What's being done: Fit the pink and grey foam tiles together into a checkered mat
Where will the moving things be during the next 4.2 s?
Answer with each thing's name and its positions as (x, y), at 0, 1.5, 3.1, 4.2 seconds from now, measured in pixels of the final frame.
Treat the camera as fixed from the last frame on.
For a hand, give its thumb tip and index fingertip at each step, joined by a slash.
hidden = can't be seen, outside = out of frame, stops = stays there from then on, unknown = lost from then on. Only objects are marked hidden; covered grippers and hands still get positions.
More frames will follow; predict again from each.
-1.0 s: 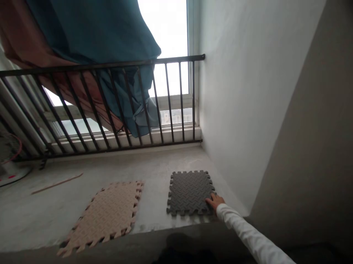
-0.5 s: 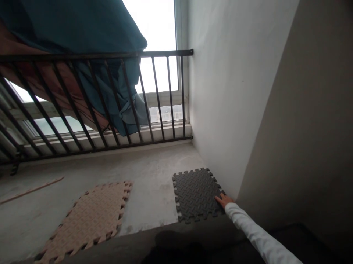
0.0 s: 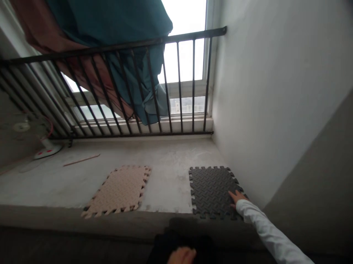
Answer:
pink foam tile: (120, 189) (167, 188) (168, 190) (170, 191)
right hand: (234, 205)/(228, 193) (226, 212)/(217, 188) (182, 185)/(187, 179) (214, 206)/(210, 196)

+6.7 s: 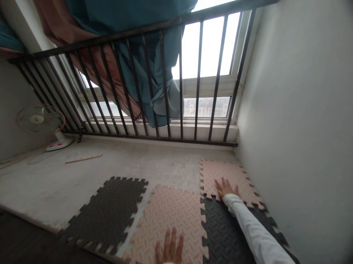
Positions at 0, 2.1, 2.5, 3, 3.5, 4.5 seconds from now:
grey foam tile: (109, 210) (108, 209) (111, 208) (175, 172) (180, 173) (180, 173)
right hand: (219, 191)/(216, 182) (231, 199)/(239, 197) (229, 199)/(231, 190) stops

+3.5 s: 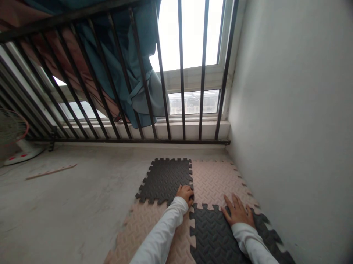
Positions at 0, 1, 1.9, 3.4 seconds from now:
left hand: (191, 201)/(195, 194) (193, 193)/(194, 185) (197, 169)/(193, 165) (162, 195)/(152, 187)

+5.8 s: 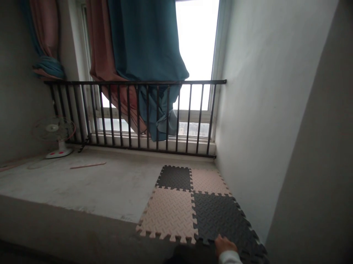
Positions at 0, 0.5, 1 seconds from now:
right hand: (222, 243)/(216, 239) (224, 243)/(220, 224) unknown

